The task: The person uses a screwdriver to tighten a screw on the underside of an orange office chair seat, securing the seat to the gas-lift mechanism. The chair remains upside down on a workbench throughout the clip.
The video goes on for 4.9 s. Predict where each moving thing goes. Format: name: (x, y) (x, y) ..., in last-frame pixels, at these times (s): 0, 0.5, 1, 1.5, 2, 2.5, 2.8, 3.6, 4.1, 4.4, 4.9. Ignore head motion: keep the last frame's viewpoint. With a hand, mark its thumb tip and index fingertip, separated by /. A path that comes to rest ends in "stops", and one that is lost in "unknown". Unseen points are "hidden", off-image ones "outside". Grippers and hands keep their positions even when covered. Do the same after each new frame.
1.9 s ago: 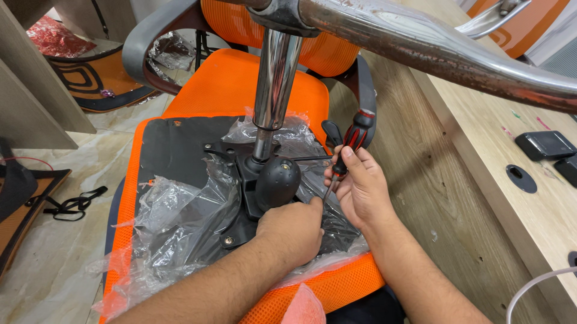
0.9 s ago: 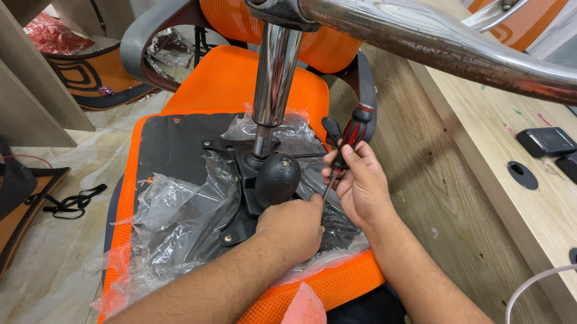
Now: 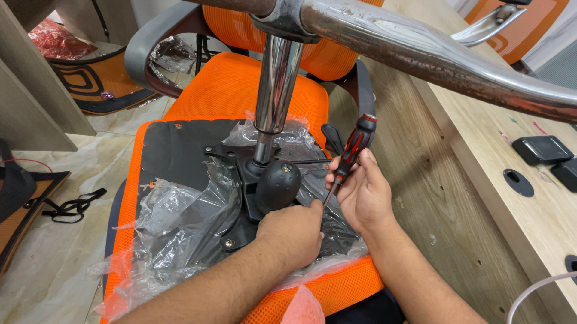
left hand: (319, 238)/(309, 218) (320, 238)/(309, 218) (320, 238)/(309, 217) (319, 238)/(308, 218) (320, 239)/(308, 218) (320, 239)/(308, 217) (320, 237)/(309, 217) (327, 241)/(321, 195) (330, 239)/(322, 190) (311, 227)/(320, 203) (308, 229)/(313, 214)
right hand: (367, 150)/(348, 151) (372, 150)/(349, 151) (370, 150)/(344, 146) (359, 152)/(340, 148) (361, 150)/(346, 150) (351, 153)/(346, 152) (363, 150)/(347, 152) (362, 151)/(346, 152) (355, 152)/(348, 148) (361, 152)/(346, 148) (364, 154)/(340, 149)

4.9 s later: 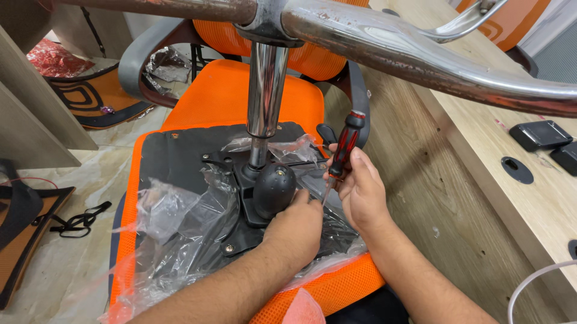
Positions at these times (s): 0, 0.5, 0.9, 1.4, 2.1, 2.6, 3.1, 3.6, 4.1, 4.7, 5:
red and black screwdriver: (343, 154) (344, 153) (346, 156) (346, 157) (351, 157) (352, 160) (351, 158) (347, 162) (358, 162) (358, 161) (360, 165)
right hand: (358, 153)/(335, 150) (357, 154)/(335, 149) (354, 159)/(341, 149) (347, 158)/(347, 152) (343, 160)/(345, 147) (357, 160)/(345, 148) (355, 155)/(351, 146) (361, 158)/(346, 148) (373, 152)/(357, 137) (366, 153)/(358, 142) (352, 158)/(361, 152)

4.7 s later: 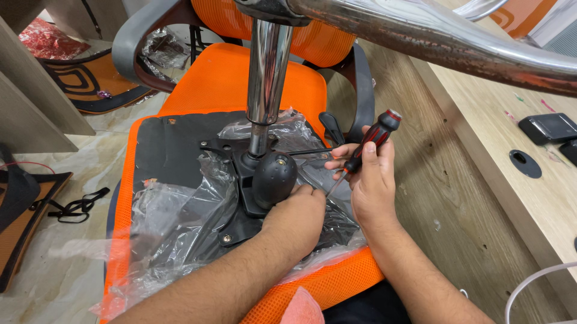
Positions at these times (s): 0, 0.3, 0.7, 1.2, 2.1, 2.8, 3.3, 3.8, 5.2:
red and black screwdriver: (363, 150) (365, 155) (358, 149) (361, 148) (364, 158) (358, 149) (352, 148) (352, 147) (360, 152)
left hand: (309, 221)/(315, 203) (309, 221)/(314, 202) (309, 219)/(314, 201) (308, 219)/(314, 203) (309, 224)/(314, 203) (310, 220)/(317, 196) (309, 223)/(315, 200) (310, 217)/(317, 194) (322, 219)/(326, 184)
right hand: (373, 142)/(363, 131) (357, 147)/(367, 141) (353, 155)/(356, 134) (355, 153)/(350, 139) (336, 157)/(346, 158) (338, 156)/(348, 143) (334, 157)/(347, 148) (343, 160)/(344, 143) (336, 159)/(349, 142)

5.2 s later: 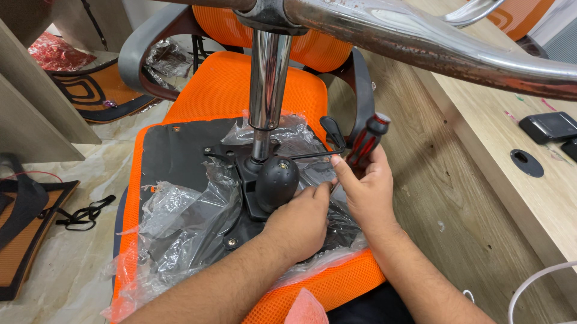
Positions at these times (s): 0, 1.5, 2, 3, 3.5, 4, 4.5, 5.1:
left hand: (324, 221)/(326, 186) (324, 223)/(324, 189) (326, 225)/(325, 186) (328, 227)/(324, 185) (327, 229)/(324, 185) (330, 230)/(324, 189) (332, 230)/(323, 171) (330, 232)/(323, 175)
right hand: (336, 162)/(348, 145) (350, 160)/(343, 145) (339, 159)/(350, 145) (335, 162)/(342, 147) (342, 165)/(338, 146) (350, 160)/(345, 150) (338, 160)/(345, 161) (339, 158)/(347, 160)

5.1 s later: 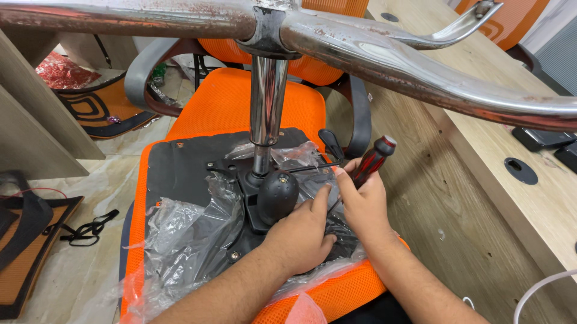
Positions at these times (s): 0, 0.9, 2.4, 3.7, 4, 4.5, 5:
red and black screwdriver: (362, 173) (349, 168) (344, 168) (364, 177) (360, 171) (360, 170) (353, 169)
left hand: (330, 243)/(322, 188) (330, 243)/(323, 191) (331, 245)/(322, 187) (330, 246)/(324, 196) (330, 246)/(327, 196) (326, 239)/(328, 198) (321, 237)/(324, 201)
right hand: (337, 171)/(344, 173) (346, 179)/(335, 167) (328, 177)/(340, 172) (339, 173)/(349, 177) (352, 176)/(347, 166) (353, 170)/(346, 162) (332, 173)/(335, 175)

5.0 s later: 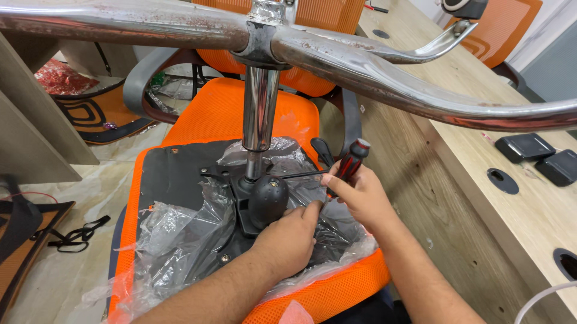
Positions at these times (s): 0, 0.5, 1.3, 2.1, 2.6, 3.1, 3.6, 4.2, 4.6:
left hand: (312, 241)/(315, 206) (316, 248)/(316, 210) (313, 240)/(319, 197) (300, 241)/(318, 196) (303, 239)/(310, 220) (302, 240)/(310, 234) (310, 241)/(316, 234) (316, 246)/(315, 234) (316, 247)/(314, 236)
right hand: (323, 178)/(326, 180) (332, 176)/(333, 175) (329, 184)/(337, 178) (335, 176)/(333, 180) (331, 177)/(338, 186) (325, 186)/(330, 191) (328, 188)/(339, 193) (329, 185)/(341, 188) (327, 195)/(341, 192)

